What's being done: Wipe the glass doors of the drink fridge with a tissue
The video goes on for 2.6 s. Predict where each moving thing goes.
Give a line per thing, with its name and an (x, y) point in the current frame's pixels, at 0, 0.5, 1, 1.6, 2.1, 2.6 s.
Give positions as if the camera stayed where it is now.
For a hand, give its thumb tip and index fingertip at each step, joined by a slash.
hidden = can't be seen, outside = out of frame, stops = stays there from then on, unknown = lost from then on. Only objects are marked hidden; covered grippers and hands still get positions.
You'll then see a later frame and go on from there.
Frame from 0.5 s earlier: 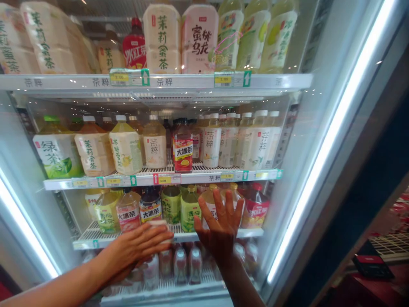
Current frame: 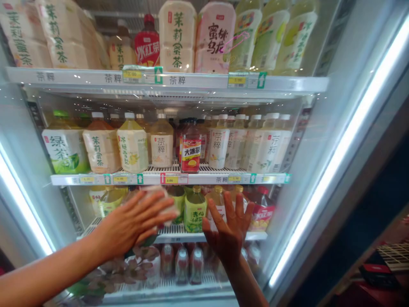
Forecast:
white tissue: (157, 198) (147, 165) (156, 171) (171, 222) (179, 186) (168, 121)
left hand: (156, 234)/(174, 217) (155, 215)/(170, 192) (162, 217)/(177, 195) (162, 237)/(185, 228) (175, 219)/(199, 205) (180, 189)/(200, 162)

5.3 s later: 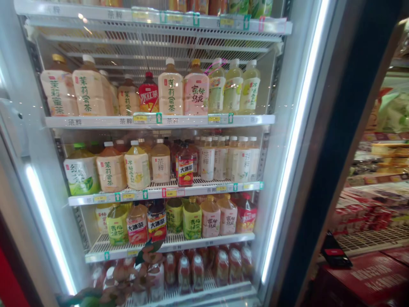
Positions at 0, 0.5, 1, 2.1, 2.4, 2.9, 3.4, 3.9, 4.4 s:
white tissue: hidden hidden (125, 145) (128, 107) (171, 123) (198, 149) (216, 170) (239, 169) (176, 182)

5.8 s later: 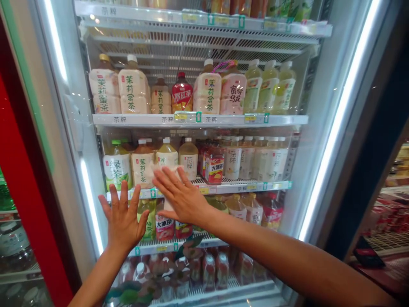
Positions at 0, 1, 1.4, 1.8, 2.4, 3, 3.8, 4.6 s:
white tissue: (164, 188) (171, 124) (145, 103) (224, 141) (258, 233) (292, 193) (210, 241) (203, 251)
left hand: (148, 208)/(139, 188) (163, 197)/(153, 176) (141, 196)/(123, 174) (180, 210)/(174, 188) (241, 230)/(244, 210) (237, 228)/(244, 213) (181, 251)/(183, 238) (178, 255)/(182, 240)
right hand: (160, 215)/(153, 180) (162, 172)/(158, 137) (139, 156)/(129, 119) (202, 181)/(214, 150) (244, 227)/(260, 210) (266, 210)/(289, 197) (201, 248)/(209, 231) (192, 261)/(198, 240)

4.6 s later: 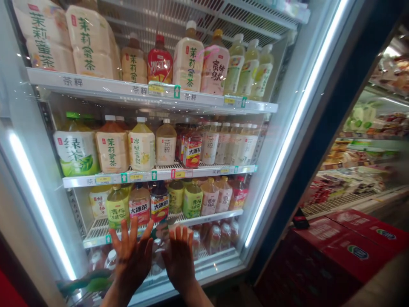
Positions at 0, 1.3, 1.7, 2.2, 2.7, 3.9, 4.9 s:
white tissue: (175, 232) (216, 233) (230, 225) (243, 219) (231, 228) (168, 137) outside
left hand: (149, 239)/(152, 224) (194, 232)/(207, 219) (197, 233)/(210, 219) (201, 232)/(216, 220) (208, 235)/(221, 222) (116, 187)/(117, 163) outside
right hand: (164, 242)/(170, 223) (213, 231)/(229, 215) (233, 222)/(248, 212) (245, 221)/(255, 216) (248, 219)/(252, 214) (165, 178)/(157, 143) outside

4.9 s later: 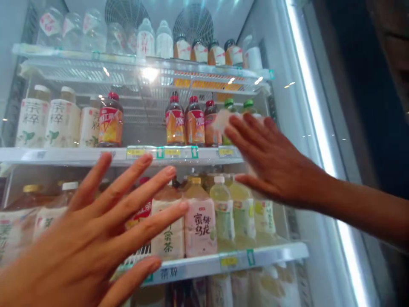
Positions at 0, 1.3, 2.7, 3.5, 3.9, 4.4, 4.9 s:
white tissue: (228, 128) outside outside (229, 33) (189, 71) (116, 95) (95, 127)
left hand: (168, 233)/(198, 196) outside (156, 0)/outside (182, 51)/outside (163, 116)/(163, 60) (59, 156)/(35, 91) (43, 165)/(19, 100)
right hand: (234, 191)/(221, 139) (0, 44)/outside outside (209, 58)/outside (170, 110)/(185, 52) (75, 144)/(90, 83) (51, 159)/(73, 101)

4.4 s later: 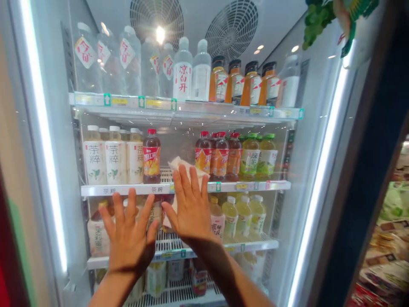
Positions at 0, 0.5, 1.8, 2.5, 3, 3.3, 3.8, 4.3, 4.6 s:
white tissue: (184, 179) (180, 212) (292, 187) (298, 206) (247, 180) (185, 212) (175, 200) (181, 191) (168, 238)
left hand: (154, 221)/(149, 199) (146, 225)/(140, 203) (267, 221)/(278, 199) (267, 220)/(281, 198) (202, 223)/(206, 201) (154, 224)/(155, 205) (145, 231)/(144, 214) stops
right hand: (164, 216)/(176, 186) (155, 227)/(165, 197) (272, 202)/(295, 182) (276, 211)/(302, 191) (222, 205)/(247, 184) (166, 235)/(174, 204) (165, 233)/(160, 200) (166, 233)/(164, 199) (170, 268)/(158, 239)

